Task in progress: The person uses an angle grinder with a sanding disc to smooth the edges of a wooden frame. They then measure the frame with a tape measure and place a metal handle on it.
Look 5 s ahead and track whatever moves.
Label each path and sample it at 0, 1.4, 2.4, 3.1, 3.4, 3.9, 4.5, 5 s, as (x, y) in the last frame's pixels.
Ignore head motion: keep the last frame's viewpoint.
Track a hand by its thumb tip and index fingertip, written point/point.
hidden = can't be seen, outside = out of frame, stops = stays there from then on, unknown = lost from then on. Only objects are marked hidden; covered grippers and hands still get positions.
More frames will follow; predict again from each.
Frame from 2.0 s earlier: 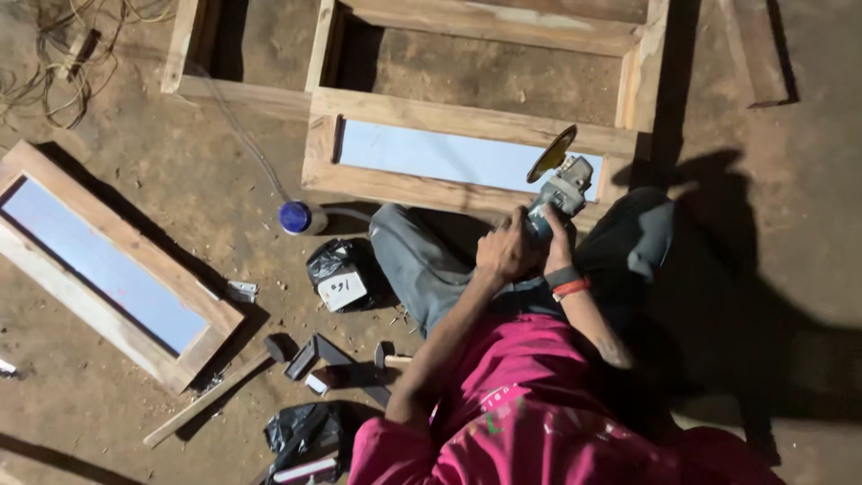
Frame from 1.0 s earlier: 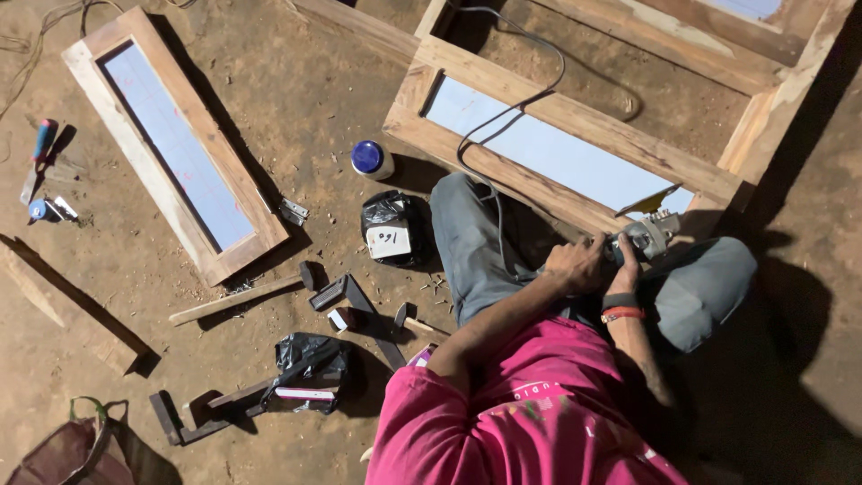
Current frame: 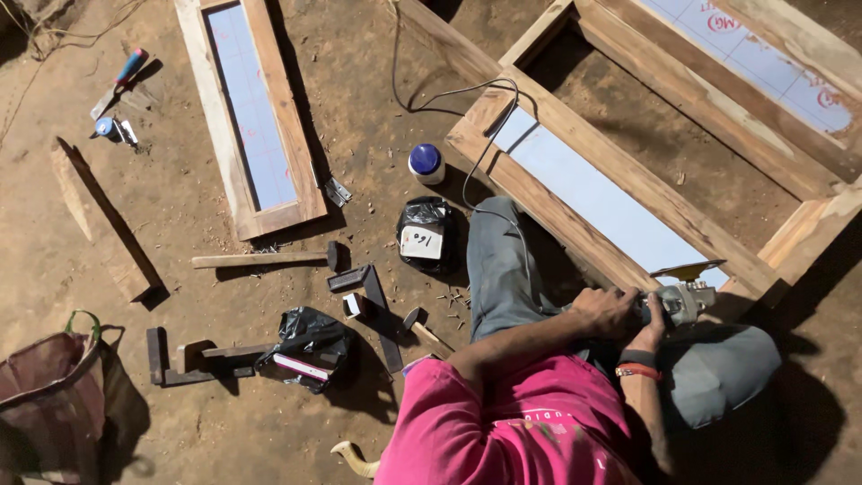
corded angle grinder with sanding disc: (677, 300) (659, 322) (653, 332) (666, 320) (684, 302) (677, 282) stops
left hand: (634, 328)/(631, 293) (496, 184)/(488, 149) (459, 193)/(454, 192) (608, 263)/(599, 242) (658, 333)/(659, 291) (639, 318)/(639, 270) (647, 315)/(641, 273) (644, 312)/(646, 270)
right hand: (657, 288)/(644, 279) (659, 319)/(644, 307) (662, 326)/(648, 315) (694, 319)/(667, 299) (688, 300)/(664, 281) (693, 286)/(684, 270) (668, 271)/(660, 258) (660, 269)/(655, 258)

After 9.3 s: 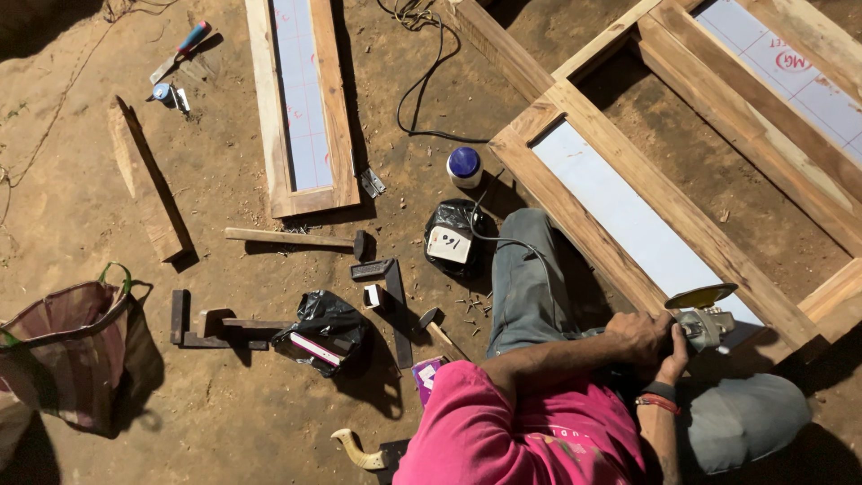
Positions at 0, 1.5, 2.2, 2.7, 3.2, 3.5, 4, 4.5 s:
corded angle grinder with sanding disc: (696, 325) (680, 322) (702, 304) (702, 305) (690, 315) (698, 314) (707, 297) (718, 284)
left hand: (662, 356)/(665, 315) (623, 342)/(638, 305) (662, 342)/(663, 305) (653, 329)/(651, 296) (635, 345)/(642, 306) (637, 337)/(648, 300) (670, 322)/(662, 295) (677, 307)/(672, 279)
right hand: (683, 313)/(683, 299) (672, 323)/(688, 346) (708, 300)/(730, 315) (703, 304)/(719, 314) (686, 315)/(705, 338) (703, 310)/(705, 323) (705, 294)/(737, 317) (713, 284)/(746, 297)

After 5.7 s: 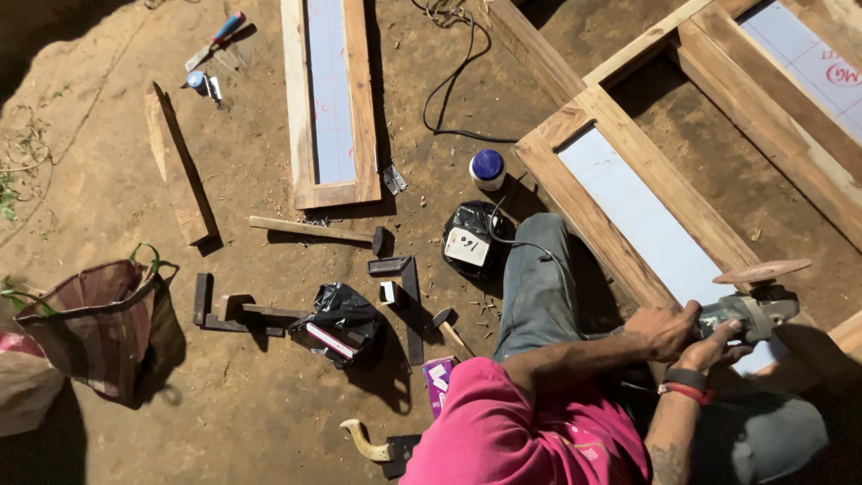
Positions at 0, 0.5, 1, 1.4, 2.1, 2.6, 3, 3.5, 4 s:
corded angle grinder with sanding disc: (741, 317) (740, 315) (741, 323) (775, 338) (782, 371) (762, 351) (769, 328) (755, 300) (745, 308)
left hand: (694, 344)/(692, 309) (697, 341)/(689, 309) (698, 340)/(697, 312) (703, 346)/(729, 309) (591, 332)/(607, 327) (759, 322)/(741, 252) (710, 314)/(708, 269) (700, 344)/(694, 304) (696, 350)/(683, 308)
right hand: (749, 316)/(765, 346) (734, 311)/(767, 340) (734, 325)/(762, 348) (779, 343)/(761, 315) (808, 379)/(783, 351) (760, 358)/(755, 337) (704, 331)/(713, 320) (741, 303)/(769, 306) (734, 307)/(769, 310)

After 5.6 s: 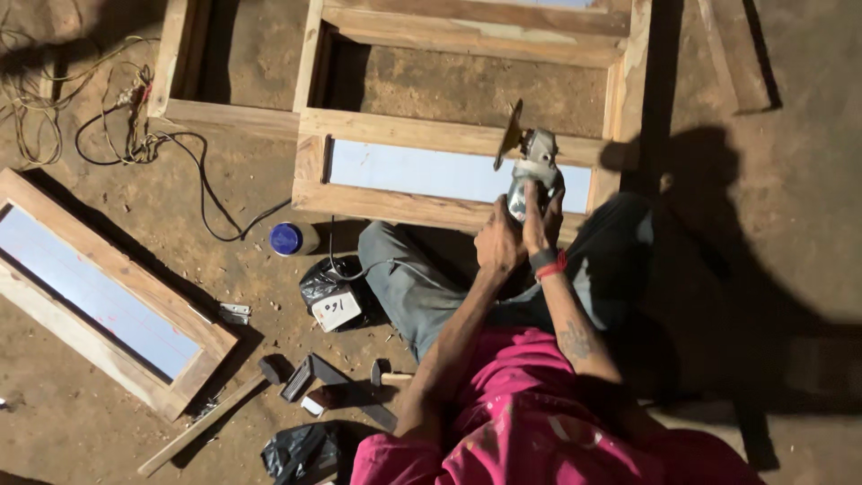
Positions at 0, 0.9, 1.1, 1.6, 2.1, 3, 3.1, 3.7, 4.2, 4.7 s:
corded angle grinder with sanding disc: (533, 171) (541, 149) (534, 145) (531, 150) (537, 159) (542, 153) (542, 153) (544, 168) stops
left hand: (532, 231)/(500, 196) (543, 206)/(510, 178) (540, 202)/(509, 181) (536, 207)/(505, 187) (548, 221)/(509, 192) (546, 215)/(515, 192) (546, 216)/(515, 192) (545, 228)/(515, 201) (541, 234)/(515, 211) (542, 231)/(514, 211)
right hand: (529, 180)/(547, 169) (524, 170)/(548, 152) (522, 166)/(552, 140) (518, 168)/(541, 154) (523, 174)/(539, 161) (529, 169)/(560, 156) (529, 171)/(562, 158) (531, 183)/(559, 164) (531, 194)/(572, 186) (528, 191)/(574, 183)

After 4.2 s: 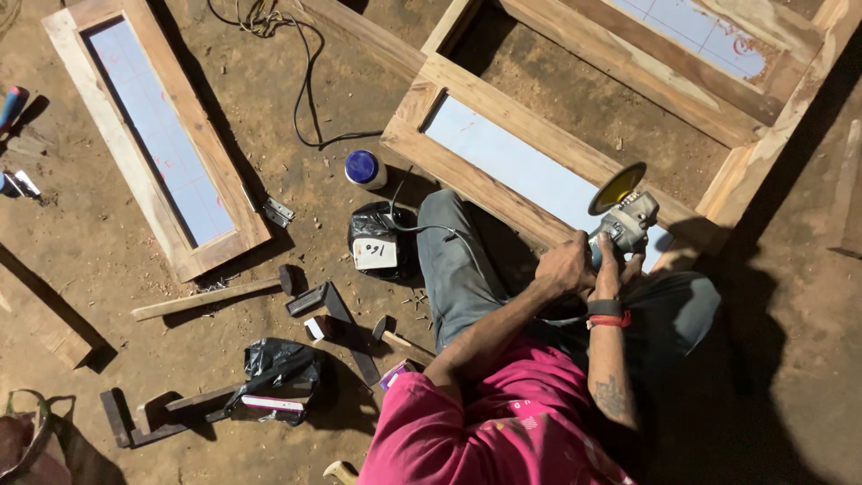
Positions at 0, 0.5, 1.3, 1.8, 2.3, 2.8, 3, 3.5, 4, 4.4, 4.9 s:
corded angle grinder with sanding disc: (621, 226) (622, 223) (623, 219) (624, 215) (624, 214) (616, 218) (613, 219) (610, 214) (605, 211) (585, 190) (498, 129)
left hand: (596, 277)/(580, 245) (598, 275)/(580, 244) (603, 271)/(581, 237) (602, 267)/(581, 238) (602, 266)/(580, 237) (583, 253)/(576, 239) (581, 253)/(575, 240) (587, 266)/(571, 235) (571, 251)/(565, 231) (576, 242)/(556, 214) (525, 177)/(491, 159)
right hand: (602, 235)/(641, 247) (602, 232)/(645, 244) (604, 219)/(644, 216) (605, 219)/(649, 234) (603, 221)/(648, 235) (600, 219)/(640, 230) (600, 228)/(635, 241) (600, 229)/(607, 223) (595, 209)/(618, 227) (561, 210)/(559, 210) (477, 161)/(487, 162)

